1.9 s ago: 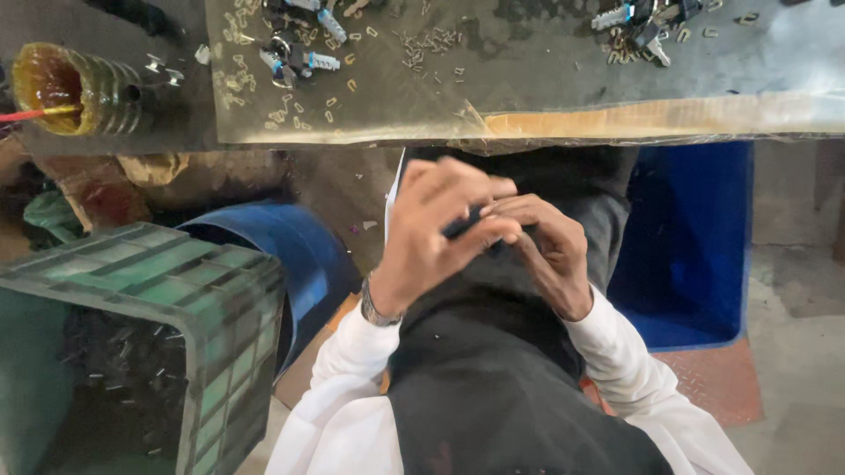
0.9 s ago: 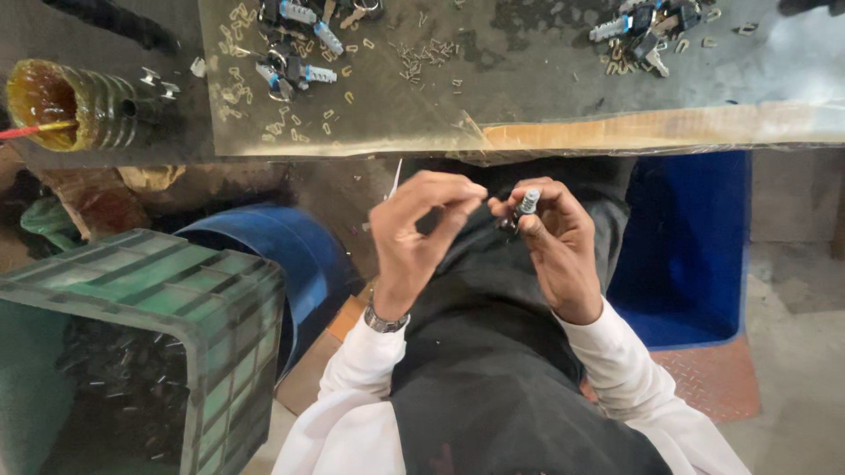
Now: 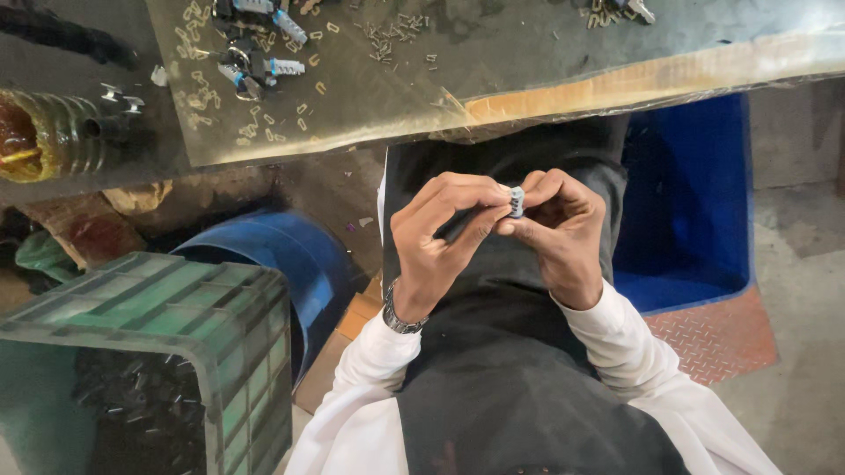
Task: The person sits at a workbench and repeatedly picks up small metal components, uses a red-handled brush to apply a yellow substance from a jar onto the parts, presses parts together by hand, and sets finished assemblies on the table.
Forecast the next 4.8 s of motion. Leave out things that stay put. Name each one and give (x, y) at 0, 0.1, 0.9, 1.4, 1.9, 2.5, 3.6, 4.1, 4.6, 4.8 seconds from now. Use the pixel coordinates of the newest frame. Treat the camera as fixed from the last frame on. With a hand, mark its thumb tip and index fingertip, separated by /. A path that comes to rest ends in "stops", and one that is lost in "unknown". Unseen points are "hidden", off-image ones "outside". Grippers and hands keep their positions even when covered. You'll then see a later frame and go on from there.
red-handled brush: (16, 156) (16, 156) (16, 156) hidden hidden (354, 208) (58, 231) outside stops
lock cylinders with keys on a ring: (516, 202) (515, 205) (507, 199) (485, 216) (468, 209) (484, 197) (544, 181) (656, 154) hidden hidden
lock cylinders with keys on a ring: (275, 66) (275, 66) (275, 66) (275, 66) (275, 66) (275, 66) (275, 66) (275, 66) (267, 48) (326, 118)
left hand: (502, 206)/(497, 194) (502, 210)/(497, 198) (496, 205)/(488, 192) (191, 190)/(208, 197) unknown
right hand: (498, 224)/(525, 210) (499, 226)/(526, 213) (495, 219)/(515, 200) (489, 224)/(493, 207) (476, 220)/(478, 204) (485, 216)/(496, 199) (550, 184)/(560, 176) (666, 140)/(709, 118) (510, 189)/(520, 167) (459, 203)/(475, 160)

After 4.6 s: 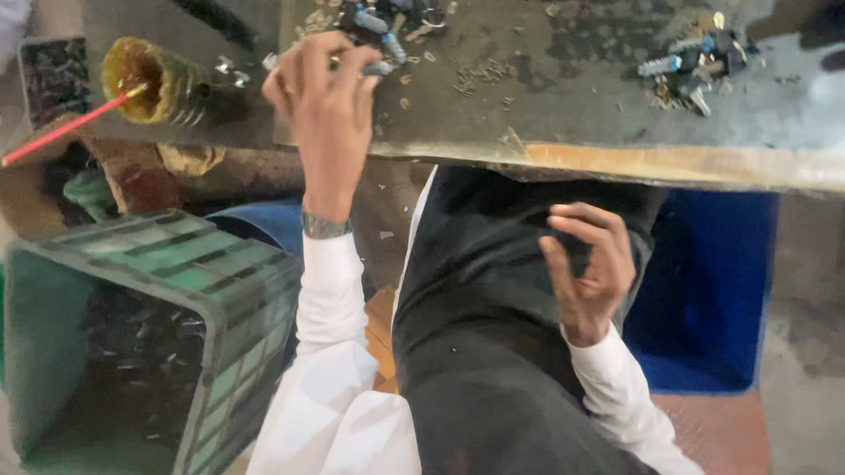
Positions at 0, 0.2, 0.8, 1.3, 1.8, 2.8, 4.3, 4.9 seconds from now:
red-handled brush: (73, 125) (73, 125) (73, 125) (73, 125) (73, 125) (73, 125) (73, 125) (41, 150)
lock cylinders with keys on a ring: (370, 67) (412, 135) (542, 255) (537, 254) (542, 255) (568, 254) (525, 260) (503, 238)
left hand: (376, 77)/(375, 53) (430, 153)/(417, 138) (504, 167)/(497, 134) (479, 194)/(476, 190) (533, 240)/(539, 233) (547, 241)/(548, 232) (296, 170)/(304, 165) (28, 164)/(29, 143)
right hand: (546, 235)/(560, 217) (505, 234)/(527, 200) (557, 251)/(524, 258) (544, 254)/(522, 251) (549, 270)/(548, 252) (588, 251)/(566, 241) (535, 258)/(529, 245) (505, 247)/(507, 233)

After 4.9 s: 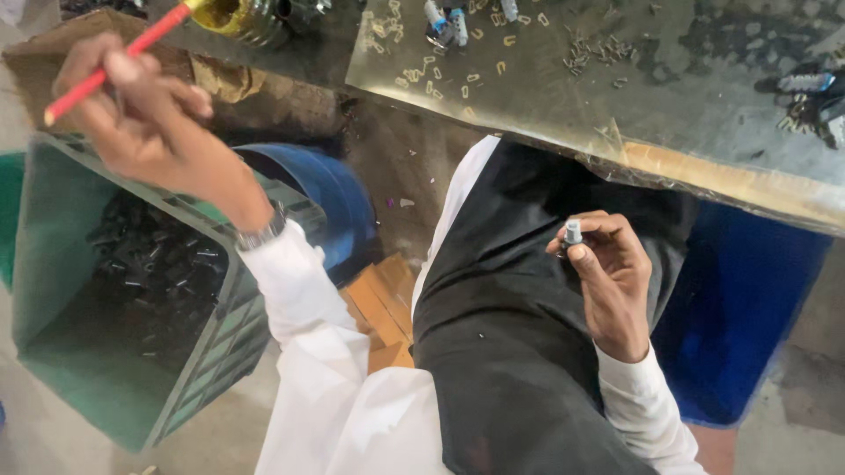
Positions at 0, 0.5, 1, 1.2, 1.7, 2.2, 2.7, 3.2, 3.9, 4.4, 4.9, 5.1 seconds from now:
red-handled brush: (139, 46) (498, 186) (526, 189) (541, 191) (101, 37) (193, 23) stops
lock cylinders with keys on a ring: (570, 237) (580, 228) (601, 227) (599, 228) (730, 251) hidden hidden hidden hidden hidden hidden hidden
lock cylinders with keys on a ring: (445, 26) (445, 26) (445, 26) (445, 26) (445, 26) (445, 26) (587, 225) (641, 281) (634, 225) (647, 241) (688, 157) (725, 208)
left hand: (101, 59)/(102, 35) (426, 168)/(440, 168) (460, 175)/(469, 170) (464, 175)/(474, 170) (93, 57)/(93, 32) (441, 67)/(412, 21) (560, 217)/(581, 196) (616, 162)/(620, 104) (579, 207)/(584, 197) (591, 226)/(594, 214) (549, 188)/(547, 181) (545, 196)/(544, 189)
right hand: (571, 247)/(574, 232) (591, 243)/(591, 234) (613, 242)/(609, 240) (612, 242)/(609, 240) (728, 254)/(730, 248) (686, 241)/(707, 229) (614, 227)/(571, 201) (640, 276)/(614, 268) (597, 218)/(593, 213) (603, 229)/(604, 224) (671, 145)/(678, 148) (732, 199)/(688, 177)

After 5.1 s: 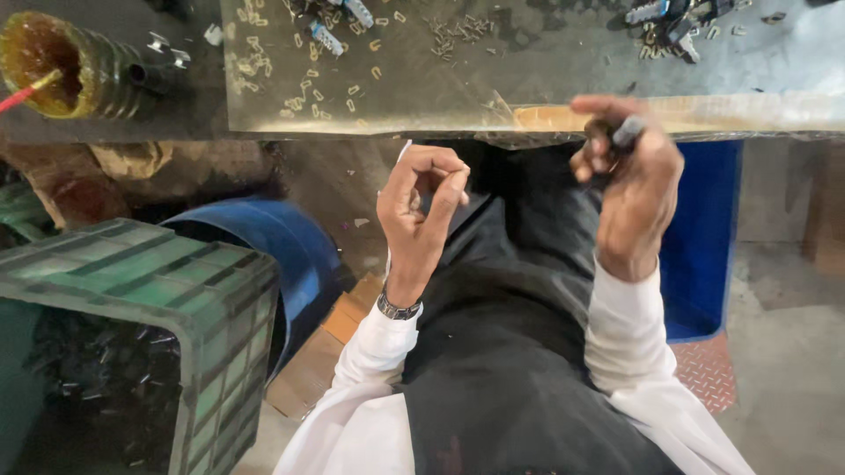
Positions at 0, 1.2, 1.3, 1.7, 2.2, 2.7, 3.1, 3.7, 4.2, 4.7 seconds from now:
red-handled brush: (19, 96) (19, 96) (19, 96) (19, 96) (19, 96) (19, 96) (19, 96) (191, 137) (321, 207) (389, 213)
ribbed jar of yellow grease: (66, 69) (66, 69) (66, 69) (66, 69) (66, 69) (74, 87) (159, 101) (258, 74) stops
lock cylinders with keys on a ring: (618, 136) (517, 199) (517, 199) (508, 202) (494, 211) (492, 211) (485, 207) (480, 210) (476, 204) (494, 203)
left hand: (460, 175)/(455, 169) (503, 194)/(498, 188) (503, 196)/(498, 189) (494, 207)/(488, 195) (138, 75)/outside (101, 36)/outside (223, 118)/(87, 122) (208, 150)/(172, 134) (246, 231)/(273, 221) (330, 226)/(341, 215)
right hand: (620, 126)/(578, 117) (517, 211)/(533, 198) (517, 212)/(533, 198) (513, 214)/(526, 203) (498, 221)/(507, 212) (497, 221)/(506, 212) (490, 218)/(498, 205) (485, 221)/(490, 208) (489, 210)/(492, 205) (509, 208)/(510, 203)

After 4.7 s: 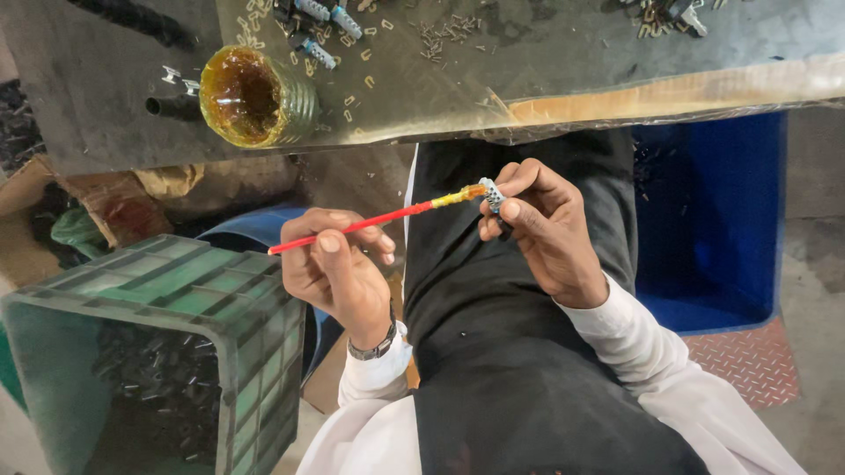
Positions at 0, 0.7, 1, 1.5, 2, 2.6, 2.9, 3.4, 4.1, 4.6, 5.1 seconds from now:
red-handled brush: (380, 219) (163, 222) (173, 160) stops
lock cylinders with keys on a ring: (492, 199) (595, 182) hidden hidden hidden hidden hidden hidden hidden hidden hidden
lock cylinders with keys on a ring: hidden hidden hidden hidden (394, 98) (537, 200) (526, 190) (525, 189) (516, 195) (513, 200) (509, 220)
left hand: (325, 235)/(339, 223) (132, 251)/(154, 234) (179, 223)/(148, 230) (390, 47)/(359, 16) (407, 123)/(402, 124) (477, 114)/(446, 65) (478, 133)/(432, 86) (459, 135)/(457, 121) (501, 197)/(494, 189) (504, 205)/(492, 201) (203, 184)/(174, 169)
right hand: (506, 203)/(509, 197) (603, 191)/(607, 184) (656, 158)/(683, 142) (605, 181)/(623, 164) (508, 194)/(530, 155) (545, 202)/(514, 201) (531, 201)/(513, 196) (534, 198)/(519, 180) (515, 214)/(517, 198) (515, 214)/(527, 196) (511, 233)/(511, 218)

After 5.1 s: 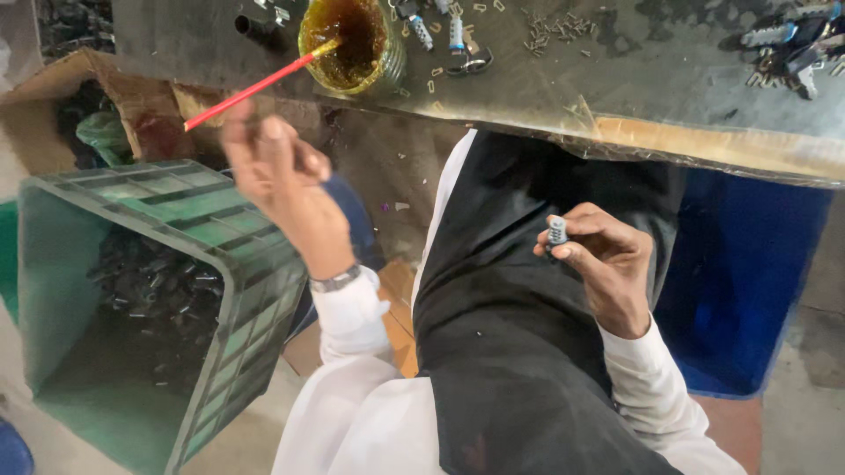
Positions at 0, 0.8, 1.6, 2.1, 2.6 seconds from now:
red-handled brush: (261, 86) (454, 198) (454, 191) (256, 122) (268, 95)
lock cylinders with keys on a ring: (556, 235) (562, 217) (563, 218) (686, 223) hidden
left hand: (276, 121)/(250, 98) (412, 190)/(423, 188) (416, 171)/(426, 174) (227, 143)/(217, 122) (467, 103)/(459, 58)
right hand: (555, 249)/(559, 234) (563, 234)/(568, 219) (561, 232)/(572, 218) (680, 242)/(690, 238) (666, 224)/(681, 211)

